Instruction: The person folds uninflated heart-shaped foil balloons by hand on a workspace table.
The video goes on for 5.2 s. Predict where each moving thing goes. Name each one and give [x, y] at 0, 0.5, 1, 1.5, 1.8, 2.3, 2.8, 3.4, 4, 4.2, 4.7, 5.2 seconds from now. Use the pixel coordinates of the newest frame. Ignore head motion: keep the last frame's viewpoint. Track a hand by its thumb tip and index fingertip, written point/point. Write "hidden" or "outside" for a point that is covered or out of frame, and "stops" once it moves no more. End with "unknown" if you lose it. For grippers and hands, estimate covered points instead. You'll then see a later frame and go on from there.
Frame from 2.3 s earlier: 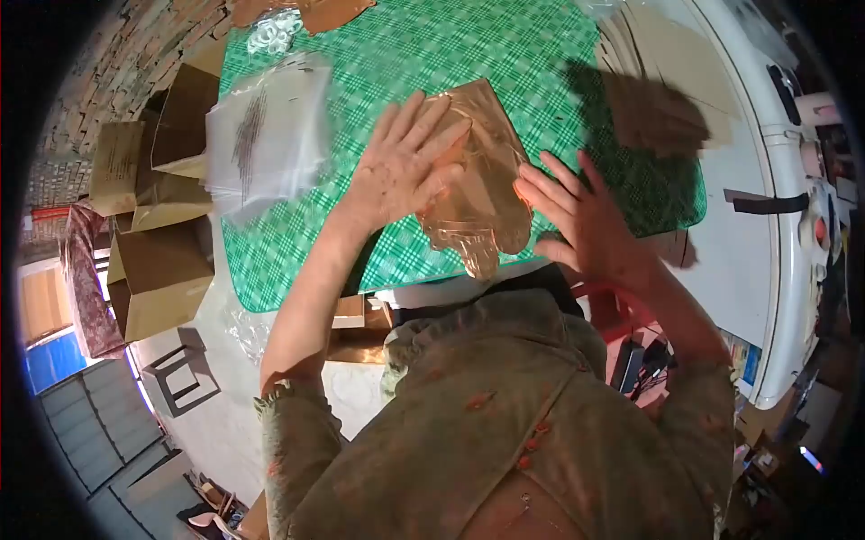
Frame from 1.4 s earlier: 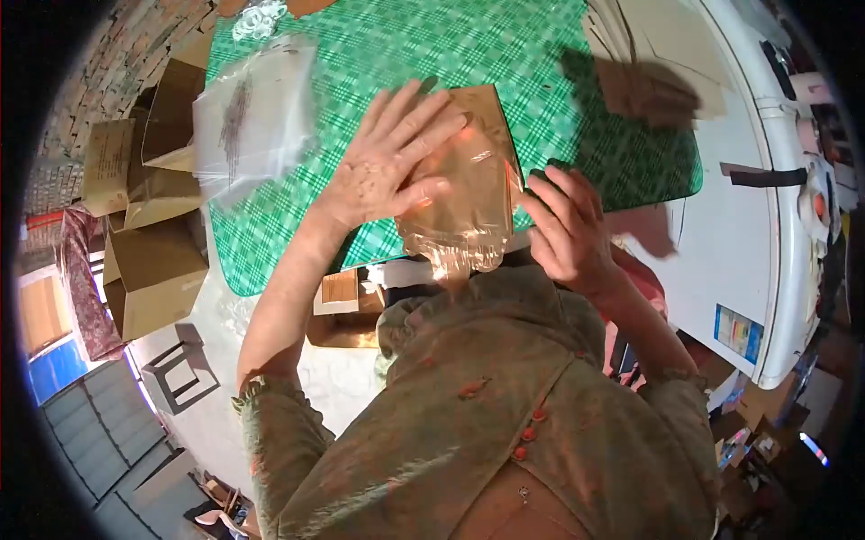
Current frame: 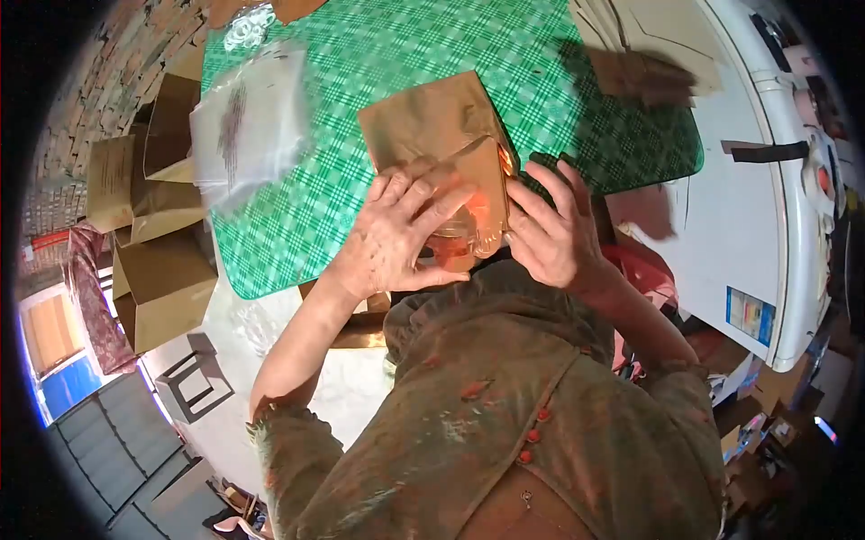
left hand: [460, 268]/[470, 184] [463, 235]/[463, 164] [429, 203]/[450, 163] [432, 193]/[446, 158] [431, 195]/[448, 155] [435, 211]/[462, 166] [441, 178]/[449, 120] [472, 147]/[485, 109] [472, 151]/[485, 110] [474, 155]/[485, 110] [475, 152]/[489, 108] [478, 157]/[494, 120]
right hand: [512, 235]/[509, 205] [494, 229]/[489, 206] [513, 224]/[505, 191] [486, 243]/[487, 197] [473, 250]/[475, 200] [449, 262]/[457, 212] [452, 262]/[447, 211] [457, 263]/[460, 225] [470, 266]/[474, 229] [480, 270]/[483, 237] [458, 262]/[470, 219] [447, 272]/[453, 234]

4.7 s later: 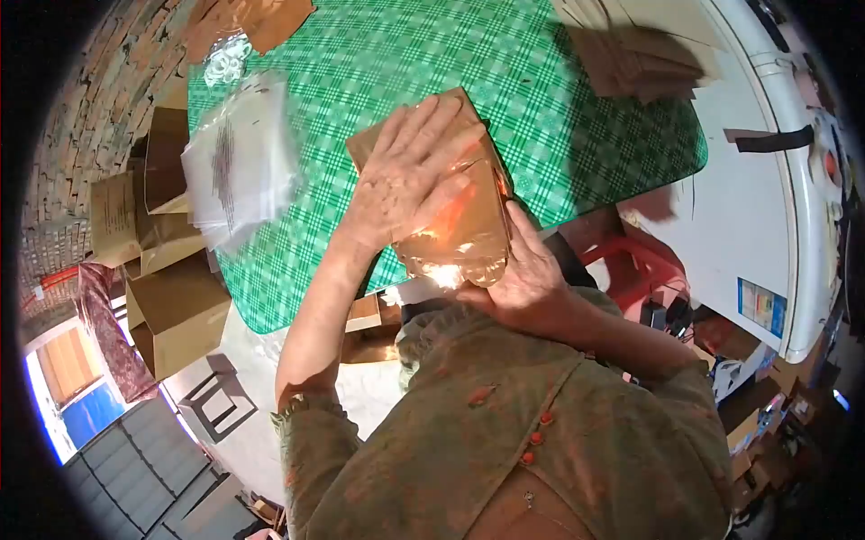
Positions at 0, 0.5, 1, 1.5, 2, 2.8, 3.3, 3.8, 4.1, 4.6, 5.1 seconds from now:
rose gold foil balloon: [437, 184] [437, 183] [437, 183] [437, 182] [437, 183] [433, 189] [430, 187] [429, 188] [431, 186] [430, 193] [430, 201]
right hand: [460, 291]/[468, 247] [451, 300]/[452, 263] [450, 298]/[454, 273] [449, 301]/[451, 266] [442, 315]/[437, 262] [500, 207]/[494, 189] [490, 202]/[491, 194] stops

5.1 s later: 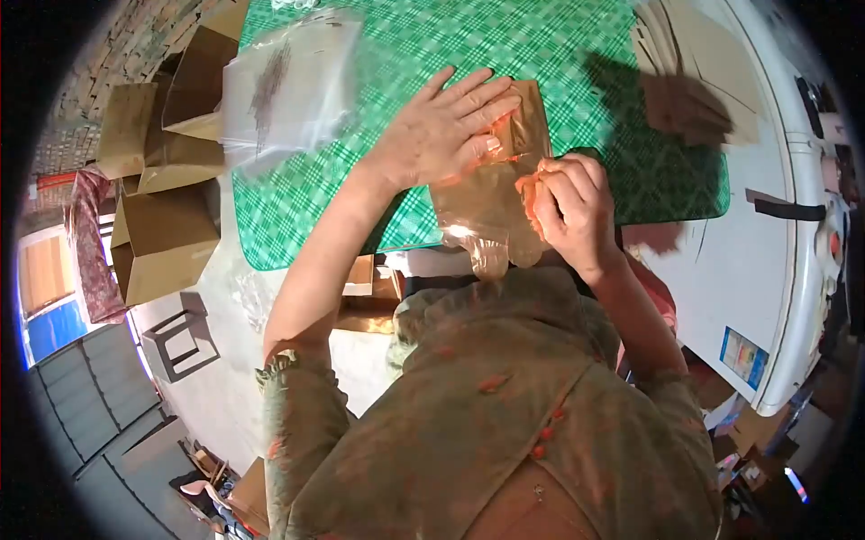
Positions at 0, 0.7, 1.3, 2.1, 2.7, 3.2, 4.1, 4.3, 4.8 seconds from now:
rose gold foil balloon: [485, 173] [488, 170] [488, 162] [481, 174] [482, 182] [483, 182] [479, 157] stops
left hand: [497, 142]/[518, 97] [495, 145]/[516, 100] [497, 139]/[519, 91] [456, 245]/[465, 211] [456, 254]/[465, 230] [456, 246]/[462, 225] [452, 199]/[436, 207] [450, 192]/[435, 205] [447, 191]/[429, 178]
right hand: [543, 186]/[546, 187] [551, 230]/[529, 189] [545, 213]/[534, 190] [551, 223]/[533, 200] [542, 226]/[530, 211] [546, 225]/[539, 212] [537, 180]/[544, 166] [535, 175]/[542, 158] [537, 168]/[539, 150]

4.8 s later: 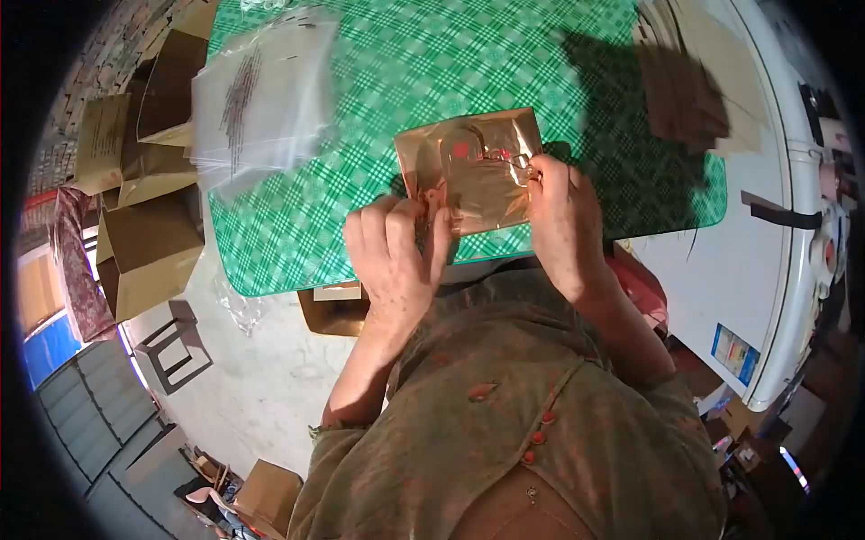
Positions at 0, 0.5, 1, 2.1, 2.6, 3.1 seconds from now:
left hand: [438, 213]/[419, 204] [515, 252]/[512, 173] [508, 245]/[511, 174] [478, 197]/[470, 128] [477, 198]/[471, 130] [474, 204]/[471, 137]
right hand: [533, 183]/[536, 165] [532, 183]/[533, 160] [523, 234]/[536, 182] [486, 270]/[513, 179] [454, 209]/[486, 123] [461, 224]/[490, 127]

